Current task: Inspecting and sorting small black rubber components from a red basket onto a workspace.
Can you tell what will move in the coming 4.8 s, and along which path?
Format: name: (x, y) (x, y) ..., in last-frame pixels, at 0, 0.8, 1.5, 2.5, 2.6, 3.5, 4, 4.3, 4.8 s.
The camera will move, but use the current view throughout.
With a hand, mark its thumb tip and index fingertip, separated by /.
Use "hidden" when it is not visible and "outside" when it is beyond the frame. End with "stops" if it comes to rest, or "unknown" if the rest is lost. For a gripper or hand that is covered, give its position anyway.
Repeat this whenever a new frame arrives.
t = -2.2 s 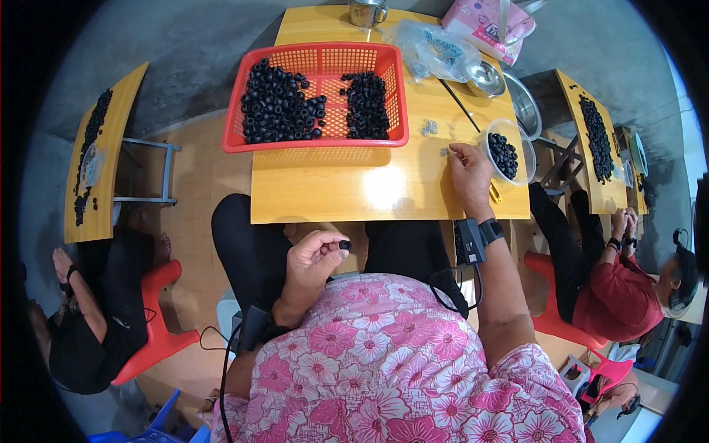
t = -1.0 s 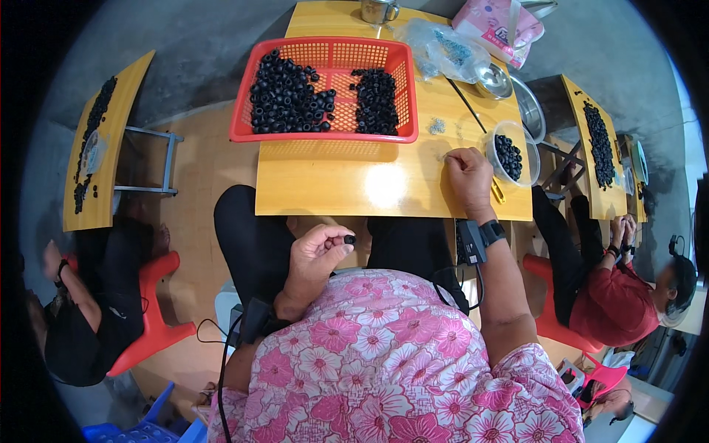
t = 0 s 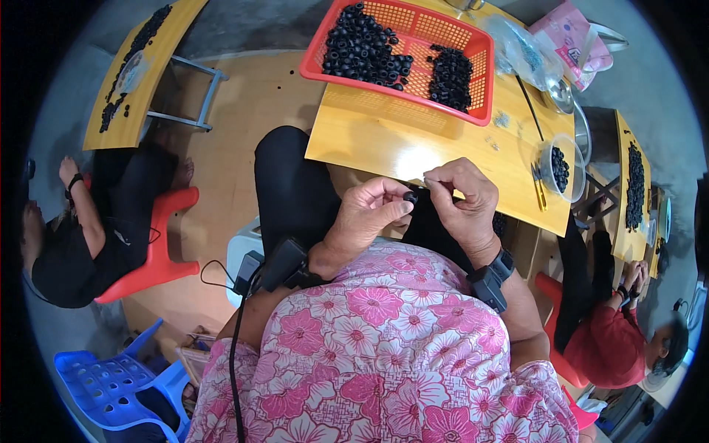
black rubber cap: (410, 197) (400, 195) (397, 195) (384, 187) (384, 189) (398, 206) (384, 202) (393, 199) (392, 201)
tiny metal spring: (424, 184) (404, 189) hidden hidden hidden hidden hidden hidden hidden
left hand: (408, 209)/(410, 198) (400, 201)/(402, 196) (395, 204)/(398, 192) (383, 198)/(387, 187) (383, 198)/(387, 188) (397, 216)/(403, 200) (380, 210)/(385, 199) (389, 208)/(394, 194) (389, 210)/(393, 195)
right hand: (435, 182)/(433, 178) (421, 200)/(415, 189) (425, 170)/(420, 166) (418, 87)/(420, 85) (420, 86)/(421, 84) (417, 207)/(409, 197) (399, 206)/(393, 196) (406, 199)/(400, 188) (416, 197)/(407, 187)

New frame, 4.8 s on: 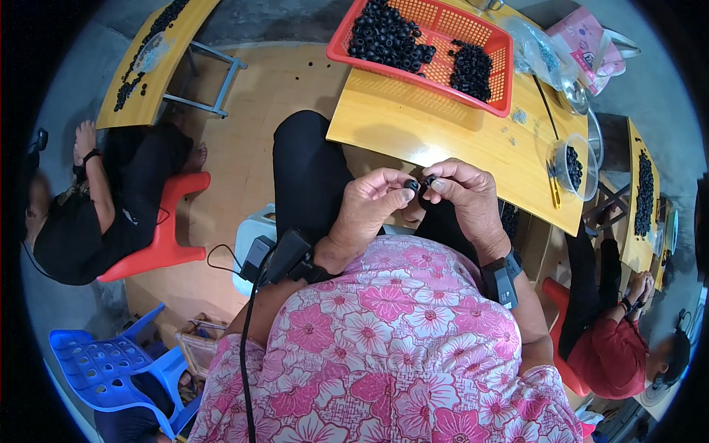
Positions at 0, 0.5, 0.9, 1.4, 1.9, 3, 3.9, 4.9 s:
left hand: (408, 194)/(413, 180) (412, 199)/(417, 185) (413, 198)/(417, 187) (412, 197)/(416, 189) (408, 195)/(413, 188) (407, 195)/(411, 187) (410, 200)/(415, 183) (419, 206)/(418, 173)
right hand: (435, 182)/(427, 172) (433, 183)/(423, 174) (430, 185)/(423, 177) (428, 189)/(421, 180) (426, 190)/(417, 176) (423, 185)/(415, 178) (425, 187)/(405, 186) (414, 203)/(406, 193)

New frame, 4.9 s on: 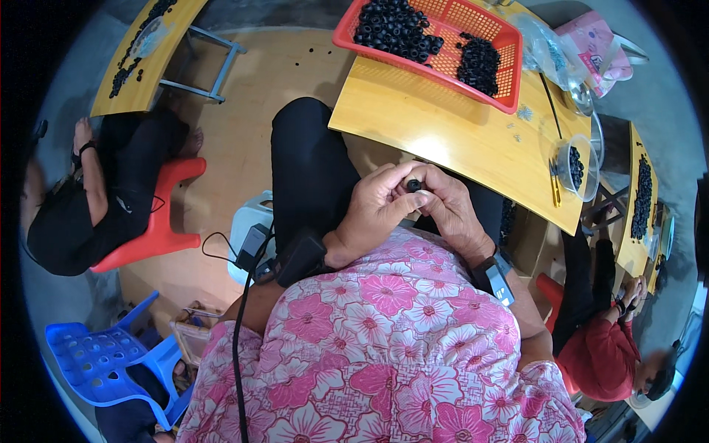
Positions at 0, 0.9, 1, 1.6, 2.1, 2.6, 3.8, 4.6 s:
black rubber cap: (413, 185) (419, 183) (424, 184) (419, 186) (411, 187) (472, 164) hidden hidden
left hand: (423, 199)/(424, 165) (428, 198)/(429, 164) (424, 196)/(429, 168) (420, 198)/(425, 171) (419, 195)/(424, 173) (412, 196)/(417, 165) (405, 186)/(420, 166) (400, 175)/(412, 163)
right hand: (419, 196)/(410, 185) (427, 190)/(413, 183) (435, 185)/(413, 182) (432, 184)/(408, 186) (416, 193)/(404, 188) (467, 175)/(470, 163) (452, 61)/(444, 52) (453, 96)/(453, 81)

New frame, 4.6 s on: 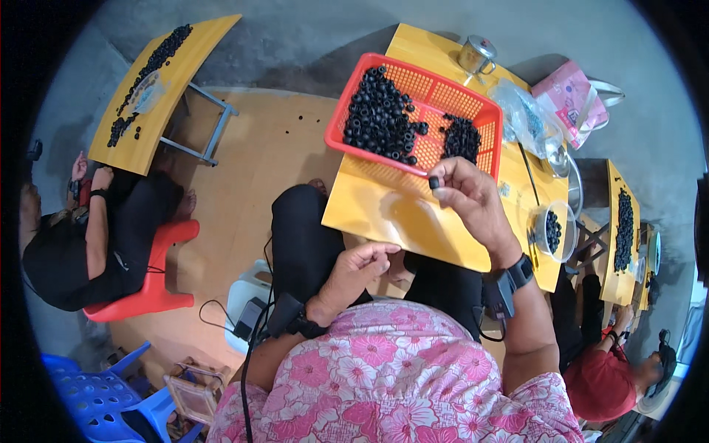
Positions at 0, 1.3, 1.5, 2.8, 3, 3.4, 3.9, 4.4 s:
black rubber cap: (434, 183) (391, 273) (393, 272) (398, 274) (399, 273) (401, 272) (399, 274) (391, 262)
left hand: (387, 264)/(397, 251) (389, 278)/(391, 270) (392, 278)/(393, 268) (397, 280)/(397, 270) (397, 283)/(397, 272) (399, 282)/(398, 272) (393, 281)/(396, 271) (388, 269)/(390, 259)
right hand: (434, 193)/(434, 178) (488, 221)/(489, 212) (498, 210)/(495, 198) (409, 271)/(404, 268) (409, 272)/(406, 269) (406, 270)/(404, 263) (405, 271)/(401, 263) (463, 171)/(459, 164)

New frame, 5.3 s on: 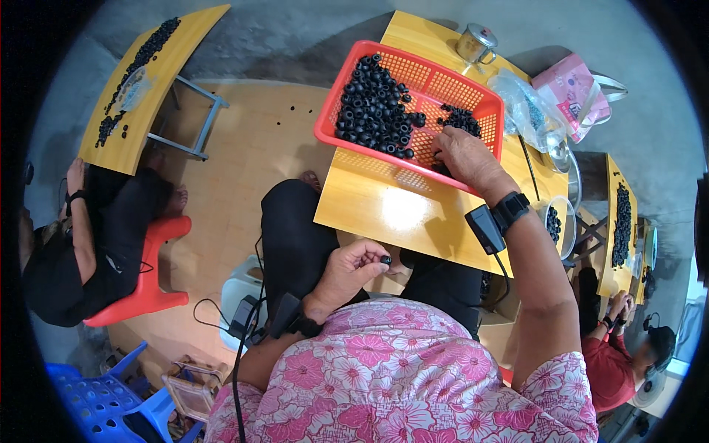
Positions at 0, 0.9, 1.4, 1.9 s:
black rubber cap: (385, 260) (399, 281) stops
left hand: (384, 268)/(386, 257) (398, 292)/(401, 278) stops
right hand: (442, 154)/(441, 148) (410, 271)/(403, 267) stops

